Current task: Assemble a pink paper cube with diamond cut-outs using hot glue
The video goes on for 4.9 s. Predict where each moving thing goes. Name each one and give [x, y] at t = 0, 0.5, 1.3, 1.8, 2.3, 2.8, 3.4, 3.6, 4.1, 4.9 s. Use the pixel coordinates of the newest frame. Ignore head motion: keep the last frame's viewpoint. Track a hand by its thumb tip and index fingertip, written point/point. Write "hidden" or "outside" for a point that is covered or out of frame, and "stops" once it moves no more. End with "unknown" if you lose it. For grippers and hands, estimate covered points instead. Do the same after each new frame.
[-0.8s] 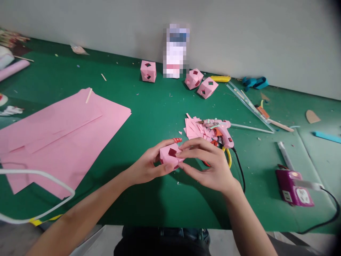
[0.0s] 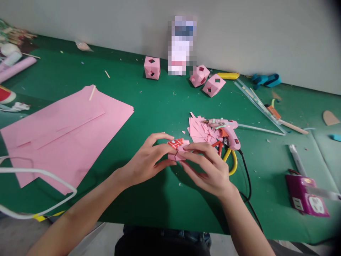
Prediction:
pink paper cube with diamond cut-outs: [178, 151] [176, 154] [175, 163] [175, 166] [175, 156] [178, 151] [177, 150] [177, 148] [177, 149] [174, 152]
left hand: [175, 161]/[180, 153] [177, 168]/[181, 140] [178, 181]/[176, 165] [177, 182]/[181, 151] [178, 165]/[174, 162] [177, 160]/[178, 159] [175, 159]/[175, 159] [173, 156]/[172, 142] [170, 158]/[174, 134] [176, 162]/[182, 141]
right hand: [184, 161]/[180, 154] [184, 164]/[176, 160] [183, 169]/[177, 166] [182, 170]/[177, 165] [183, 160]/[178, 159] [185, 157]/[180, 157] [182, 158]/[177, 157] [184, 156]/[182, 148] [188, 153]/[189, 143] [179, 165]/[180, 149]

